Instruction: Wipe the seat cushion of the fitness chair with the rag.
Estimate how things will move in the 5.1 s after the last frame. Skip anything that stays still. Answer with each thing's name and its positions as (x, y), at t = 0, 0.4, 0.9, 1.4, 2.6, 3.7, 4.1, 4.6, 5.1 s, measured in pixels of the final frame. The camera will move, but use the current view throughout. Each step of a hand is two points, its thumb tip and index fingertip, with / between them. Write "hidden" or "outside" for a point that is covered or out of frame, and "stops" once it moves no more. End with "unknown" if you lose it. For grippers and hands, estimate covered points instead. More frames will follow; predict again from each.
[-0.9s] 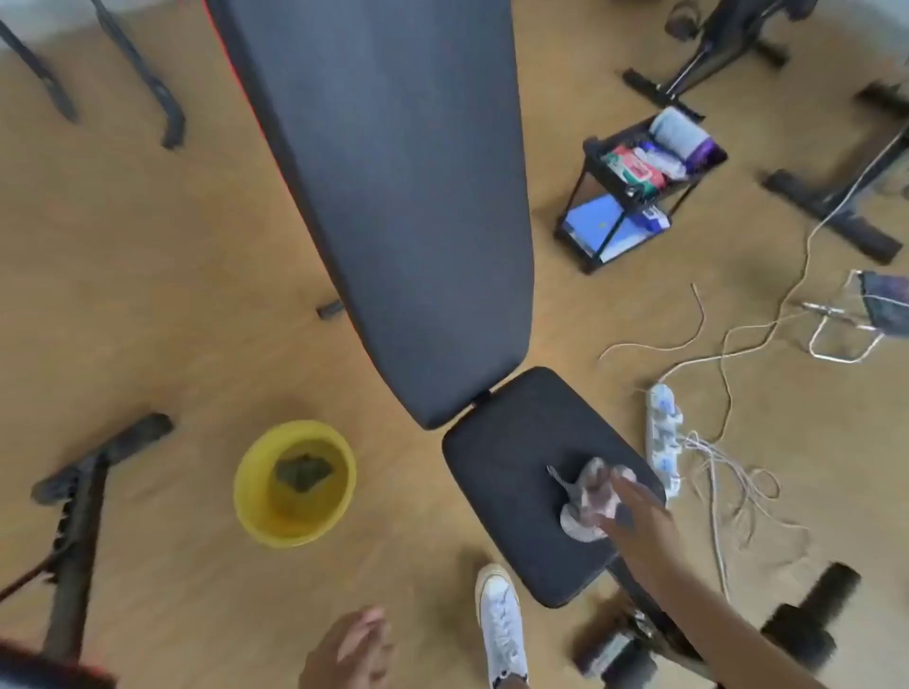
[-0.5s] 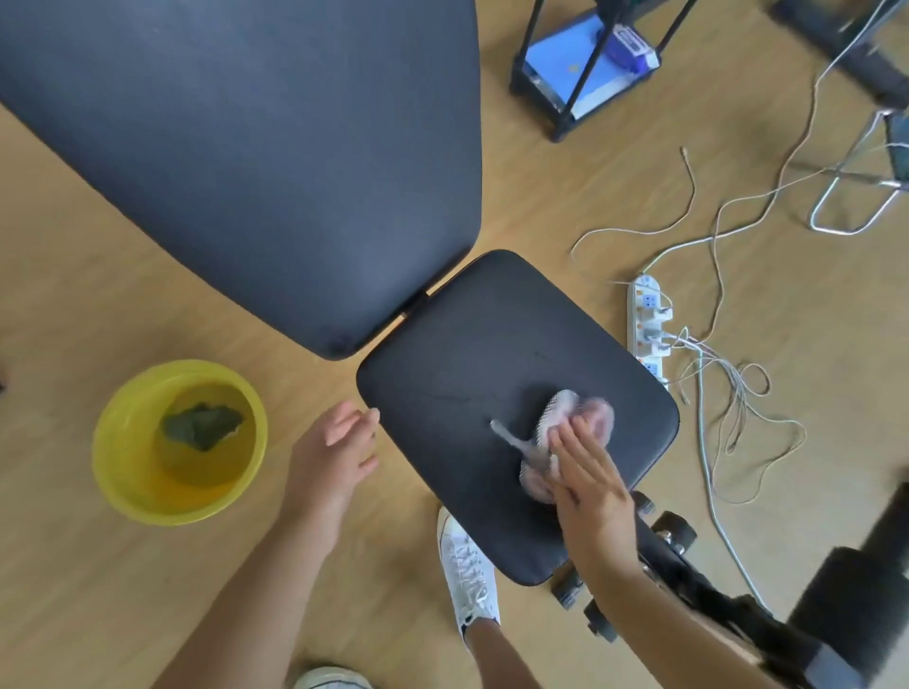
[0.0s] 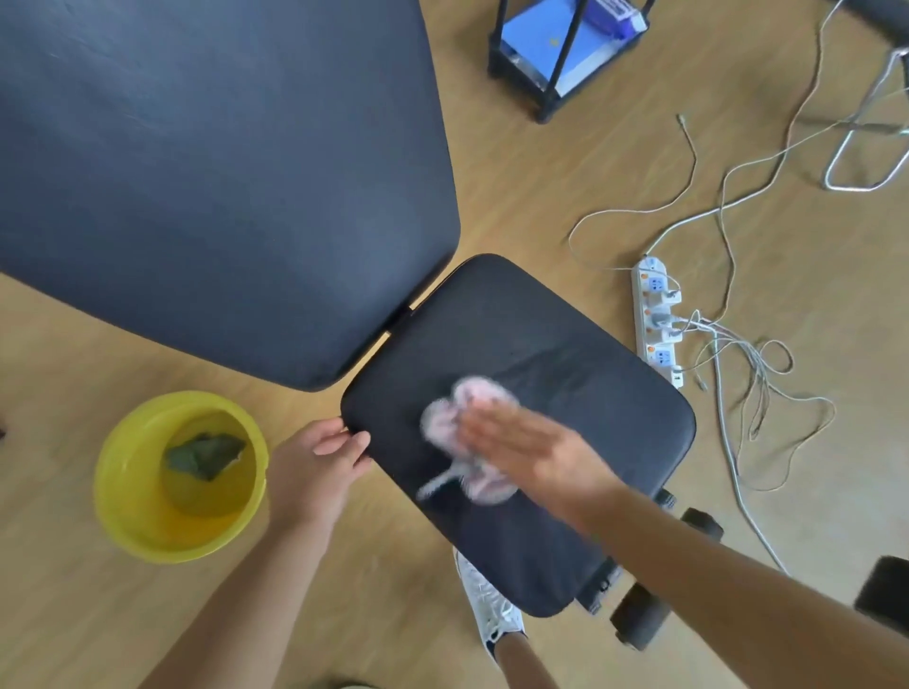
pink rag: (469, 438) (506, 341) (447, 307) (437, 503) (528, 281) (655, 497) (451, 571) (416, 561) (376, 549)
left hand: (360, 435)/(353, 427) (364, 434)/(362, 426) (360, 440)/(364, 444) (379, 427)/(351, 429) (390, 429)/(353, 420) (385, 428)/(334, 422) (380, 428)/(341, 441) (355, 420)/(369, 412) (298, 495)/(305, 463)
right hand: (488, 445)/(471, 418) (510, 373)/(493, 347) (449, 330)/(442, 309) (458, 508)/(437, 508) (515, 279)/(552, 300) (650, 459)/(658, 497) (472, 550)/(453, 557) unknown

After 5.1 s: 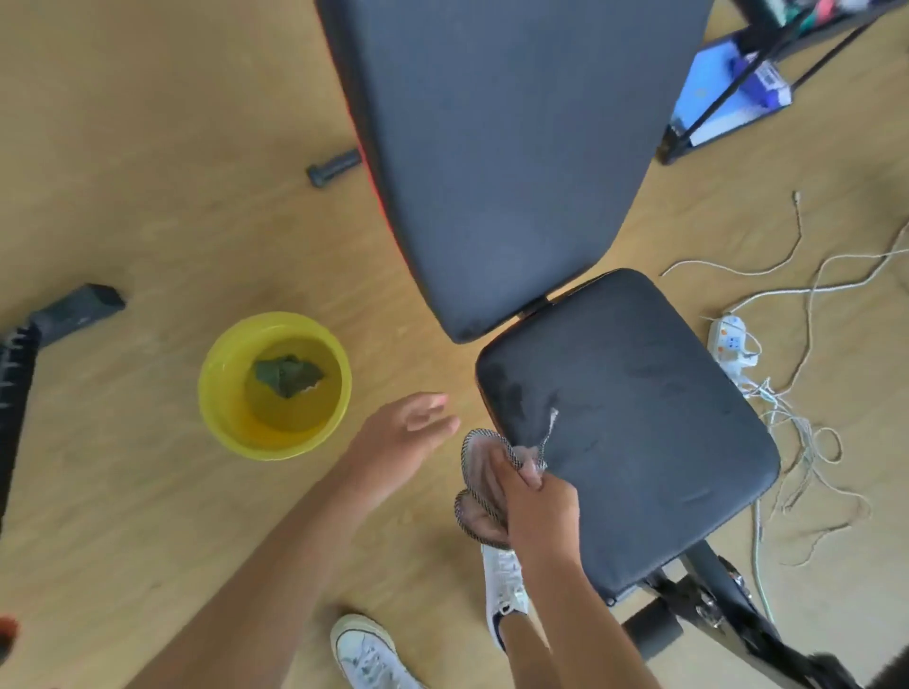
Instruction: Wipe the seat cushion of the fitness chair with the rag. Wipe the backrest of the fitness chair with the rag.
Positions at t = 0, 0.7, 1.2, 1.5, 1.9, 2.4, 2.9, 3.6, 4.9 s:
pink rag: (493, 486) outside outside outside outside outside outside outside hidden
left hand: (455, 419)/(453, 397) outside outside outside outside outside outside outside outside
right hand: (488, 461)/(488, 487) outside outside outside outside outside outside outside unknown

